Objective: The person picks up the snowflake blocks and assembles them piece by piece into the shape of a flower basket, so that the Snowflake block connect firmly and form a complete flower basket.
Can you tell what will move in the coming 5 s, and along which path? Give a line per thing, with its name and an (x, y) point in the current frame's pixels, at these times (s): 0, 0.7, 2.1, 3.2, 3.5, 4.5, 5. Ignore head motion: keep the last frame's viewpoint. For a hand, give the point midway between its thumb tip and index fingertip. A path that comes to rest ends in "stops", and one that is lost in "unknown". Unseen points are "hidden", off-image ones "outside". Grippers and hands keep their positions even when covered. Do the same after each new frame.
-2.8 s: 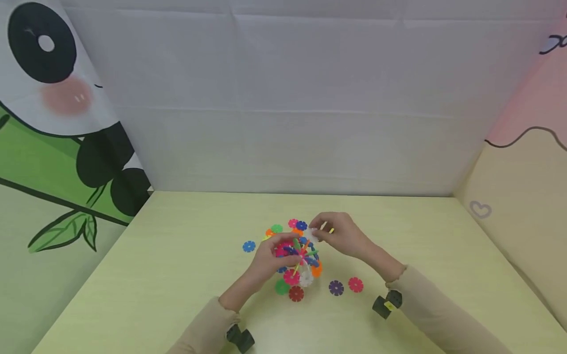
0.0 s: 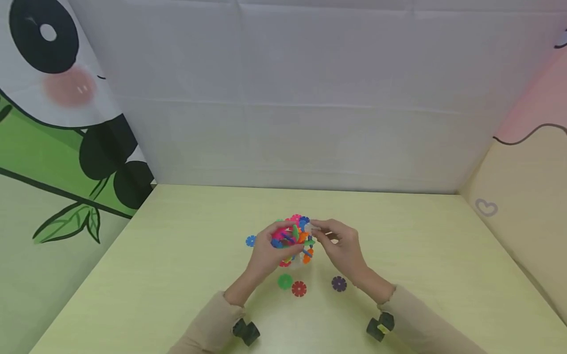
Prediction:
multicolored snowflake block basket: (292, 243) (281, 245) (299, 239) (296, 241) (295, 240) (287, 235) (286, 235)
white snowflake block: (309, 228) (294, 227) (309, 218) (307, 222) (305, 220) (294, 216) (294, 214)
pink snowflake block: (359, 283) (359, 283) (326, 229) (322, 235) (317, 234) (306, 223) (305, 222)
left hand: (292, 234) (277, 232) (293, 226) (292, 230) (289, 229) (279, 223) (277, 223)
right hand: (303, 229) (336, 270) (317, 225) (310, 231) (308, 230) (324, 264) (333, 278)

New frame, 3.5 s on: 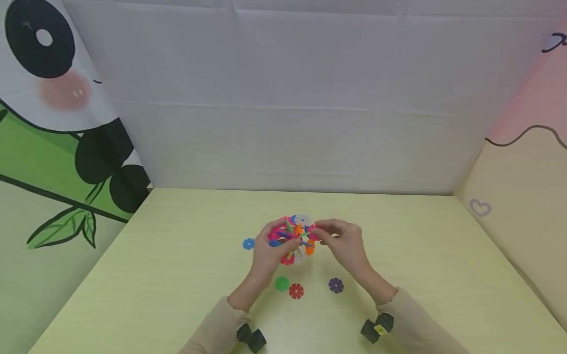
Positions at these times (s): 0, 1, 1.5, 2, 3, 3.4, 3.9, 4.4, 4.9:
multicolored snowflake block basket: (292, 240) (284, 236) (283, 235) (292, 231) (290, 231) (292, 233) (297, 251) (287, 254) (282, 257)
white snowflake block: (302, 220) (292, 216) (291, 215) (295, 207) (297, 215) (293, 227) (288, 242) (275, 244) (269, 247)
pink snowflake block: (315, 233) (303, 224) (302, 222) (309, 213) (307, 219) (312, 214) (297, 230) (285, 232) (279, 235)
purple snowflake block: (336, 285) (336, 285) (340, 277) (325, 228) (311, 233) (318, 226) (309, 235) (299, 234) (294, 239)
left hand: (287, 229) (276, 224) (274, 224) (280, 217) (281, 225) (280, 223) (292, 234) (281, 239) (275, 242)
right hand: (305, 229) (322, 264) (331, 277) (317, 228) (303, 231) (312, 224) (304, 231) (315, 221) (327, 230)

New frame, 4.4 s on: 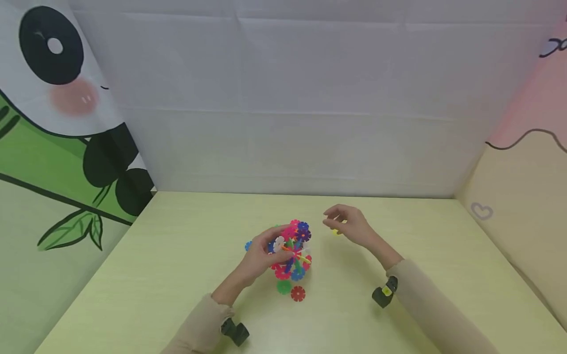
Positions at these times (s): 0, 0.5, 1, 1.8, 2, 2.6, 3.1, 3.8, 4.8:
multicolored snowflake block basket: (291, 253) (286, 257) (293, 254) (300, 239) (301, 240) (298, 246) (301, 246) (300, 240) (303, 239)
white snowflake block: (279, 244) (274, 247) (281, 245) (283, 229) (283, 230) (284, 237) (285, 238) (287, 238) (294, 238)
pink snowflake block: (289, 232) (283, 235) (291, 233) (290, 219) (290, 219) (291, 226) (292, 225) (292, 223) (299, 223)
purple snowflake block: (303, 233) (298, 238) (306, 235) (304, 215) (305, 217) (306, 224) (306, 223) (306, 219) (311, 219)
yellow snowflake block: (337, 231) (337, 231) (340, 231) (332, 223) (325, 225) (315, 233) (320, 231) (319, 226) (322, 224)
left hand: (285, 239) (279, 242) (284, 240) (287, 222) (288, 224) (289, 231) stops
right hand: (317, 221) (329, 230) (331, 231) (324, 221) (318, 221) (309, 228) (313, 226) stops

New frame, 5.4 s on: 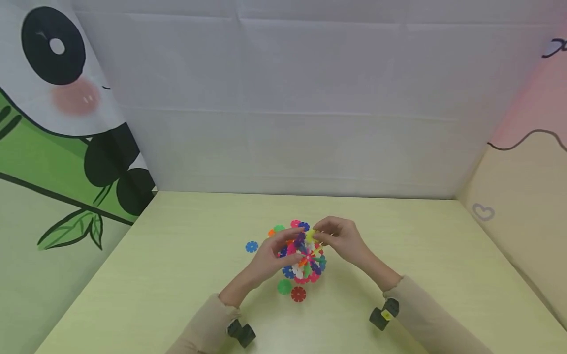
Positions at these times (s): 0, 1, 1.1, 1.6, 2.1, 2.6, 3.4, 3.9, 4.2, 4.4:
multicolored snowflake block basket: (303, 258) (269, 251) (270, 251) (278, 253) (295, 254) (298, 254) (297, 259) (295, 259) (296, 259) (295, 253)
white snowflake block: (299, 270) (259, 262) (259, 262) (268, 263) (284, 267) (287, 267) (291, 280) (289, 280) (291, 280) (290, 273)
pink snowflake block: (291, 250) (252, 242) (252, 242) (259, 244) (277, 245) (281, 245) (280, 259) (277, 258) (278, 257) (276, 253)
purple snowflake block: (299, 242) (259, 234) (259, 233) (267, 234) (285, 236) (289, 235) (288, 245) (285, 246) (285, 246) (283, 241)
yellow snowflake block: (311, 237) (272, 231) (272, 230) (281, 230) (299, 232) (304, 232) (301, 238) (298, 238) (299, 238) (295, 232)
red snowflake block: (299, 294) (299, 294) (299, 293) (309, 290) (318, 239) (318, 237) (315, 240) (312, 240) (311, 240) (309, 234)
left hand: (296, 241) (257, 235) (257, 235) (265, 235) (283, 238) (286, 238) (295, 247) (292, 245) (292, 244) (289, 239)
right hand: (305, 234) (292, 291) (291, 294) (300, 288) (310, 237) (310, 235) (306, 238) (303, 240) (303, 240) (304, 235)

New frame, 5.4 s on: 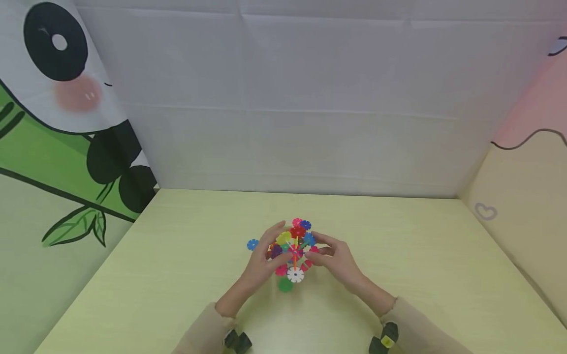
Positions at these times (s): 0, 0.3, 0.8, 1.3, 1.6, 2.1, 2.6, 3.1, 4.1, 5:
multicolored snowflake block basket: (292, 255) (293, 258) (288, 261) (267, 258) (264, 258) (276, 256) (295, 253) (299, 255) (295, 263) (268, 254)
white snowflake block: (295, 275) (301, 279) (299, 281) (277, 277) (274, 278) (284, 276) (301, 272) (306, 276) (305, 283) (275, 273)
pink snowflake block: (281, 269) (286, 276) (283, 280) (261, 277) (258, 278) (269, 276) (284, 271) (290, 273) (290, 283) (259, 272)
purple snowflake block: (276, 252) (280, 258) (267, 262) (254, 266) (251, 268) (262, 265) (277, 260) hidden hidden hidden
yellow snowflake block: (283, 238) (284, 245) (278, 248) (256, 245) (252, 247) (262, 244) (278, 239) (285, 241) (285, 251) (254, 242)
red snowflake block: (298, 232) (297, 237) (290, 240) (266, 236) (264, 237) (274, 234) (290, 231) (297, 234) (297, 241) (264, 233)
dark blue snowflake block: (306, 225) (306, 225) (306, 225) (306, 225) (306, 224) (312, 232) (316, 233) (316, 239) (309, 244) (281, 234)
left hand: (283, 238) (286, 243) (280, 245) (258, 243) (255, 244) (264, 241) (279, 235) (285, 238) (292, 247) (261, 240)
right hand: (300, 241) (300, 243) (296, 243) (303, 222) (298, 223) (304, 230) (309, 230) (307, 235) (302, 242) (301, 229)

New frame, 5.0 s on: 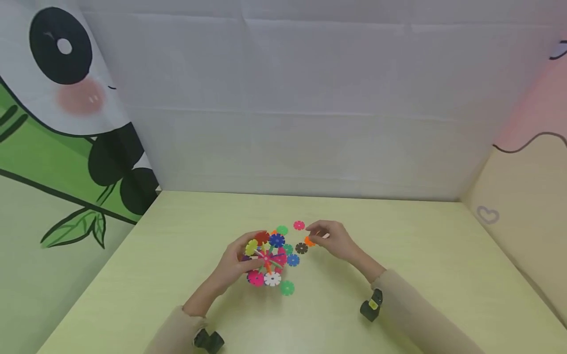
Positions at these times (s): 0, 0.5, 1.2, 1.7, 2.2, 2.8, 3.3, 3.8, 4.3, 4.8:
multicolored snowflake block basket: (266, 260) (262, 256) (275, 261) (283, 259) (287, 261) (286, 261) (288, 260) (293, 268) (296, 276) (275, 266)
white snowflake block: (272, 279) (267, 276) (283, 280) (293, 277) (299, 280) (298, 281) (300, 278) (311, 279) (317, 280) (294, 269)
pink snowflake block: (256, 278) (251, 276) (266, 280) (277, 279) (282, 282) (281, 283) (284, 282) (298, 290) (310, 295) (287, 284)
purple snowflake block: hidden hidden hidden hidden hidden (271, 270) (270, 266) (283, 286) (294, 297) (271, 286)
yellow snowflake block: (252, 247) (245, 245) (259, 249) (267, 248) (273, 250) (272, 252) (272, 251) (278, 276) (282, 287) (259, 276)
red snowflake block: (262, 238) (256, 236) (269, 239) (277, 237) (282, 240) (282, 241) (281, 239) (277, 252) (277, 268) (256, 256)
dark blue snowflake block: (277, 240) (271, 237) (285, 240) (293, 238) (299, 241) (298, 242) (296, 239) (293, 247) (287, 255) (266, 247)
orange snowflake block: (309, 241) (311, 240) (308, 248) (306, 248) (309, 249) (308, 251) (306, 247) (306, 251) (301, 253) (280, 243)
left hand: (259, 245) (250, 241) (264, 244) (274, 242) (279, 245) (279, 245) (279, 245) (279, 249) (284, 257) (262, 248)
right hand: (300, 235) (303, 241) (302, 245) (299, 246) (301, 248) (302, 249) (299, 246) (300, 247) (296, 249) (301, 240)

